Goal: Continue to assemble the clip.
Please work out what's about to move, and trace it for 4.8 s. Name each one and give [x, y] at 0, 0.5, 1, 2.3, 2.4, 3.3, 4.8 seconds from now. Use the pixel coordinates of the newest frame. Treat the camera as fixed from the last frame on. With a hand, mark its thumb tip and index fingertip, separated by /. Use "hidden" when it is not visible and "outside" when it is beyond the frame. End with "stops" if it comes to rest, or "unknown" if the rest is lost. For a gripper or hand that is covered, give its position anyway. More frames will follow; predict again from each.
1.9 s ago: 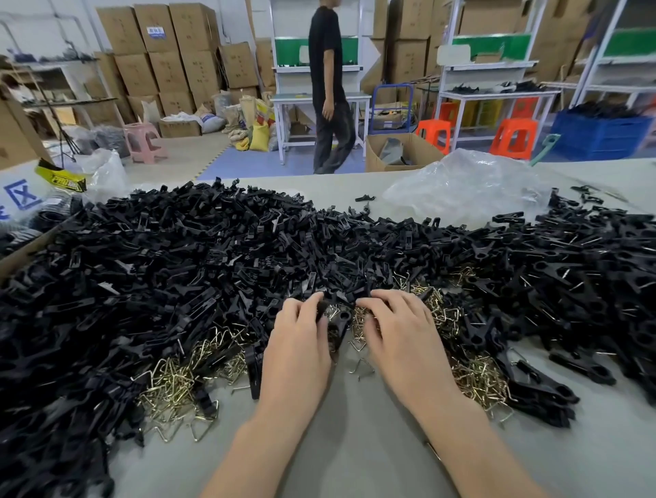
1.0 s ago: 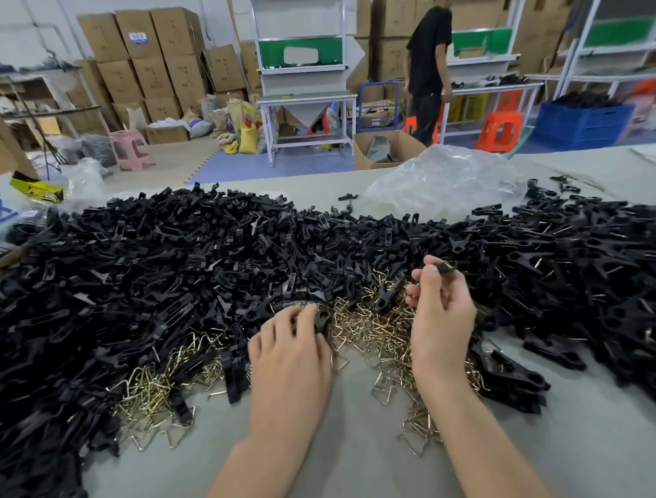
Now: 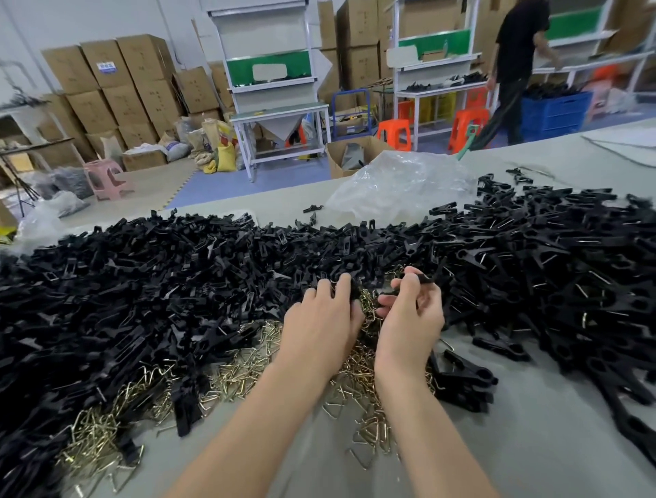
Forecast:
black plastic clip: [422, 278] [423, 279] [355, 277] [375, 273] [364, 273] [273, 316] [253, 335]
left hand: [355, 298]/[341, 275] [315, 265]/[321, 278] [326, 269]/[327, 279] [306, 279]/[313, 281] [292, 284]/[301, 284] [207, 314]/[239, 328] [244, 344]/[250, 330]
right hand: [412, 274]/[402, 273] [412, 272]/[403, 272] [342, 278]/[329, 277] [366, 271]/[361, 264] [355, 273]/[351, 263] [264, 327]/[254, 314] [254, 353]/[247, 315]

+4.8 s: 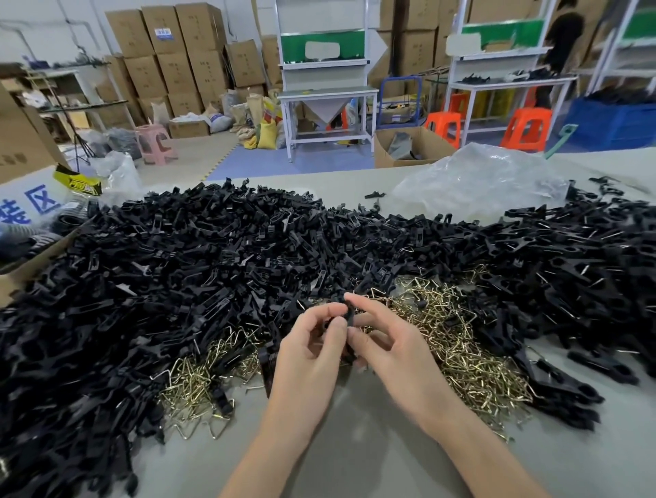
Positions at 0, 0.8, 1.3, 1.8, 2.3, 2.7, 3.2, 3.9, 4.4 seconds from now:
black plastic clip: [348, 313] [355, 309] [343, 318] [344, 317] [351, 329] [362, 317] [387, 302] [374, 306] [363, 310]
brass wire spring: hidden hidden hidden hidden hidden hidden hidden [326, 324] [338, 312]
left hand: [340, 320]/[348, 308] [317, 310]/[313, 277] [330, 318]/[336, 287] [333, 314]/[341, 288] [336, 315]/[345, 317] [324, 314]/[337, 306] [329, 343]/[323, 318] [323, 322]/[331, 317] [335, 316]/[342, 329]
right hand: [346, 331]/[343, 293] [351, 322]/[354, 287] [344, 333]/[344, 294] [346, 332]/[347, 293] [358, 322]/[352, 300] [372, 312]/[361, 294] [398, 295]/[392, 281] [383, 301]/[379, 287] [377, 306]/[372, 288]

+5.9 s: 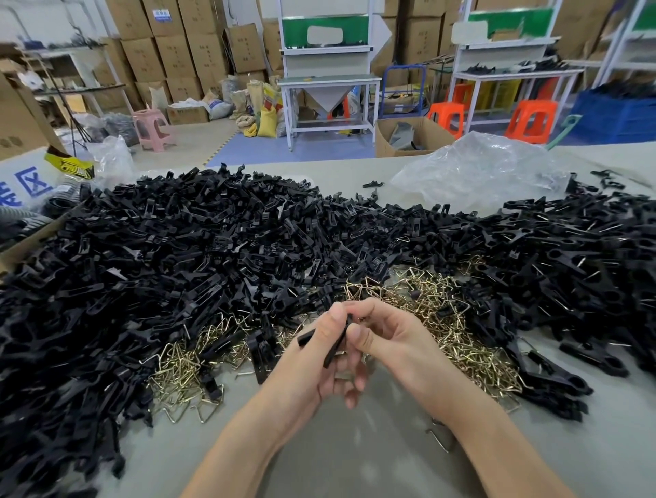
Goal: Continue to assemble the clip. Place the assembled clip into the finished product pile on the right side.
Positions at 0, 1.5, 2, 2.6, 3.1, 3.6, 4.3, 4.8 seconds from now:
black plastic clip: [334, 341] [328, 346] [318, 334] [319, 333] [330, 350] [521, 169] hidden hidden
left hand: [348, 307]/[378, 328] [351, 315]/[343, 354] [359, 314]/[355, 341] [349, 310]/[350, 342] [361, 314]/[360, 360] [354, 312]/[369, 311] [326, 312]/[326, 301] [332, 316]/[326, 316]
right hand: [343, 329]/[331, 319] [332, 350]/[314, 314] [334, 346]/[320, 296] [327, 351]/[316, 297] [324, 366]/[314, 334] [516, 172]/[492, 180] [381, 301]/[360, 279] [375, 303]/[357, 284]

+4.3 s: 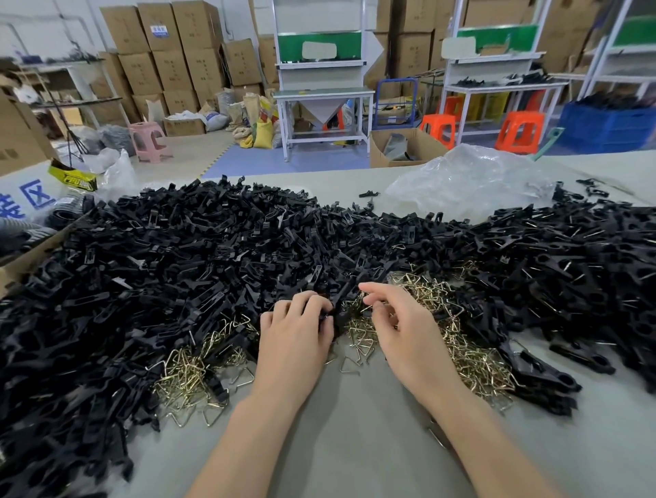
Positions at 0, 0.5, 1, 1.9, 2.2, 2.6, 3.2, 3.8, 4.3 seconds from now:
black plastic clip: hidden hidden [353, 297] [347, 294] [348, 298] [356, 297] [358, 304] [406, 281] [398, 284]
left hand: [326, 318]/[326, 307] [332, 321]/[326, 321] [341, 323]/[340, 319] [330, 305]/[334, 288] [334, 305]/[341, 296] [347, 311]/[352, 297] [348, 316]/[355, 309] [382, 356]/[365, 319] [355, 322]/[358, 321]
right hand: [379, 306]/[359, 285] [374, 308]/[356, 290] [353, 325]/[344, 299] [353, 305]/[350, 275] [354, 311]/[351, 285] [362, 305]/[360, 279] [361, 310]/[358, 281] [411, 280]/[412, 269] [403, 280]/[403, 268]

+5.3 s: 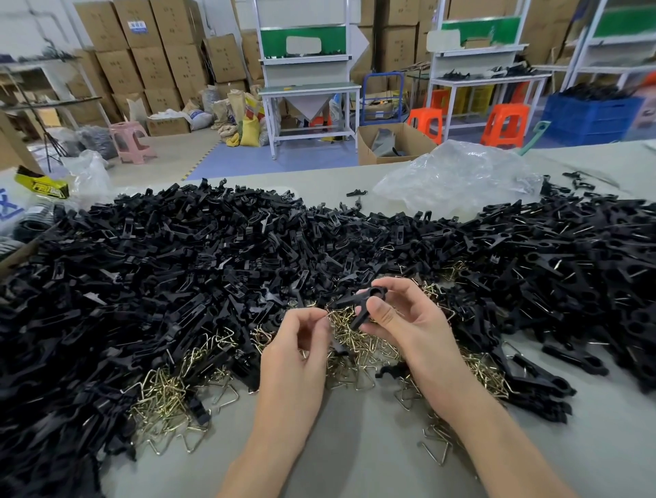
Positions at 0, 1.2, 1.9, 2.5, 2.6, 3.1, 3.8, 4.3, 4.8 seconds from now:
black plastic clip: [362, 303] [344, 316] [312, 347] [331, 347] [331, 349] [329, 348] [608, 182] hidden hidden
left hand: [325, 320]/[331, 322] [330, 320]/[337, 325] [351, 321]/[380, 347] [329, 316]/[351, 369] [332, 318]/[351, 367] [335, 319]/[353, 365] [326, 319]/[344, 327] [237, 328]/[221, 313] [287, 307]/[295, 311]
right hand: [369, 301]/[369, 284] [345, 323]/[358, 304] [335, 343]/[322, 328] [327, 355]/[312, 328] [325, 360]/[311, 337] [324, 361]/[309, 335] [469, 175]/[462, 185] [355, 314]/[338, 296] [335, 321]/[322, 294]

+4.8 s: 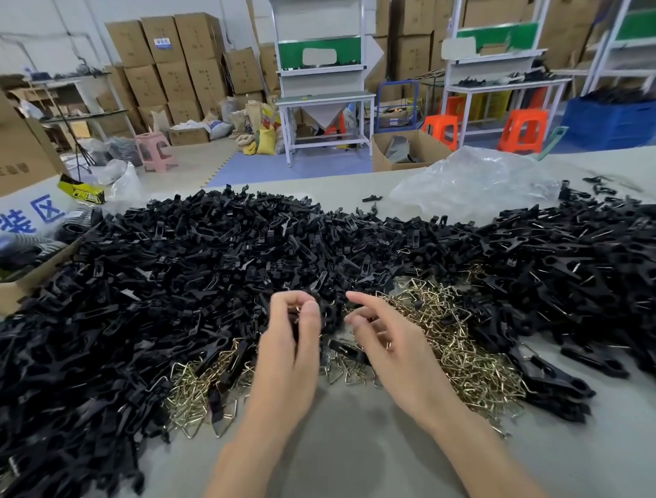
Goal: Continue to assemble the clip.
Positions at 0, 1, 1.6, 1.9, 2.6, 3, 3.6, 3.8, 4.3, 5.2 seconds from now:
black plastic clip: hidden [343, 315] [345, 329] [345, 326] [382, 310] [361, 308] [367, 303] [366, 305] [353, 313] [351, 316]
left hand: [311, 302]/[318, 307] [312, 302]/[343, 327] [323, 309]/[344, 333] [313, 311]/[344, 331] [337, 322]/[333, 287] [338, 315]/[339, 293] [352, 328]/[355, 299] [357, 323]/[361, 300] [339, 314]/[352, 300] [340, 321]/[347, 312]
right hand: [355, 318]/[343, 292] [352, 320]/[341, 320] [384, 294]/[369, 281] [333, 330]/[320, 319] [386, 299]/[370, 294] [358, 323]/[347, 299] [364, 318]/[358, 285] [364, 318]/[359, 284] [358, 326]/[347, 304] [348, 341]/[347, 317]

